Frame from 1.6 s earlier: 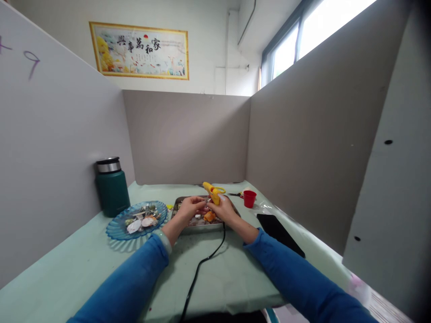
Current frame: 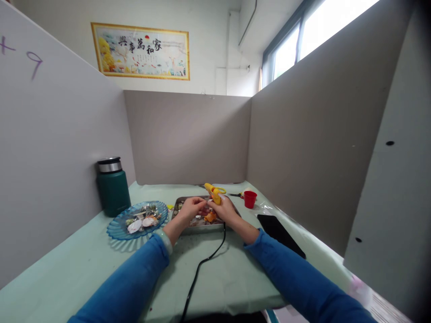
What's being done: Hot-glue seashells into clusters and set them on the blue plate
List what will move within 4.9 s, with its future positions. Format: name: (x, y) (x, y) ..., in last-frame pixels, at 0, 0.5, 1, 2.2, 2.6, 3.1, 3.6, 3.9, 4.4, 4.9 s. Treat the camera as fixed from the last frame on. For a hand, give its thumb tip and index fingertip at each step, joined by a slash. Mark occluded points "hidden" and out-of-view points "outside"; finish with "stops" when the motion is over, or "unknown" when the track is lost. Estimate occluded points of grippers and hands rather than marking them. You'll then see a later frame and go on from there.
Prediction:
yellow hot glue gun: (214, 192) (216, 192) hidden (214, 192) (215, 192) (215, 193) (215, 194) (214, 194) (214, 195) (210, 202)
left hand: (211, 201)/(207, 205) (210, 201)/(207, 202) (211, 205)/(209, 202) (212, 203)/(208, 205) (194, 203)/(198, 202) (155, 214)/(155, 212) (178, 203)/(182, 203) (195, 221)/(200, 222) (197, 220)/(193, 223) (187, 227)/(195, 227)

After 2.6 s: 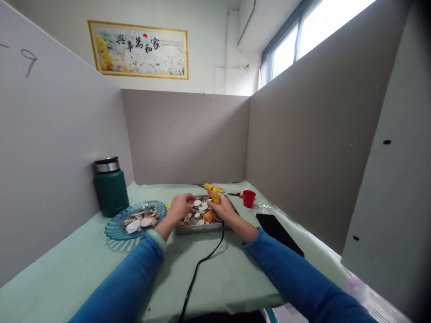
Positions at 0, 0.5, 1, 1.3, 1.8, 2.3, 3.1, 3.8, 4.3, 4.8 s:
yellow hot glue gun: (213, 192) (214, 193) (214, 193) (213, 193) (213, 194) (209, 202) stops
left hand: (193, 203)/(197, 202) (154, 214)/(153, 212) (177, 203)/(181, 203) (194, 220)/(199, 222) (195, 220)/(192, 222) (186, 227)/(194, 227) (196, 218)/(194, 220) (189, 215)/(192, 214) (186, 215)/(192, 213) unknown
right hand: (208, 203)/(209, 200) (209, 203)/(209, 200) (208, 204)/(208, 200) (208, 204)/(208, 199) (207, 204)/(207, 200) (208, 215)/(209, 205) (209, 212)/(210, 205) stops

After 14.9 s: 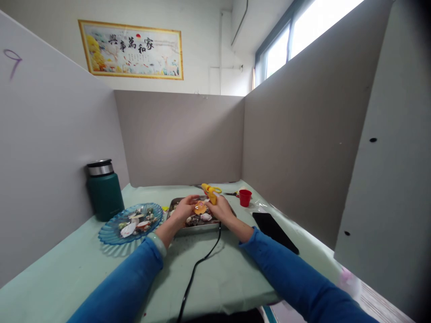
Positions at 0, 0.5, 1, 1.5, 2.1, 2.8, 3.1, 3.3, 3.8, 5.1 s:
yellow hot glue gun: (211, 193) (211, 192) (210, 191) (211, 191) (204, 197) stops
orange seashell: (200, 207) (201, 208) (202, 207) (199, 206) (189, 203) (189, 203) (189, 205) (190, 203) (187, 203) (190, 205)
left hand: (201, 206)/(200, 197) (202, 207)/(201, 198) (205, 202)/(204, 203) (202, 200)/(201, 202) (194, 198)/(190, 200) (188, 200)/(188, 199) (191, 201)/(189, 200) (191, 200)/(188, 200) (187, 200)/(185, 199) (193, 199)/(190, 199)
right hand: (207, 203)/(207, 198) (205, 202)/(206, 198) (204, 200)/(204, 195) (204, 198)/(204, 197) (197, 206)/(199, 204) stops

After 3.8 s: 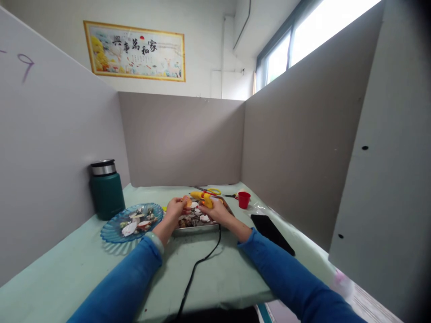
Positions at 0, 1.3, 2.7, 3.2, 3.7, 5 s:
left hand: (188, 201)/(186, 200) (193, 200)/(190, 200) (194, 200)/(191, 201) stops

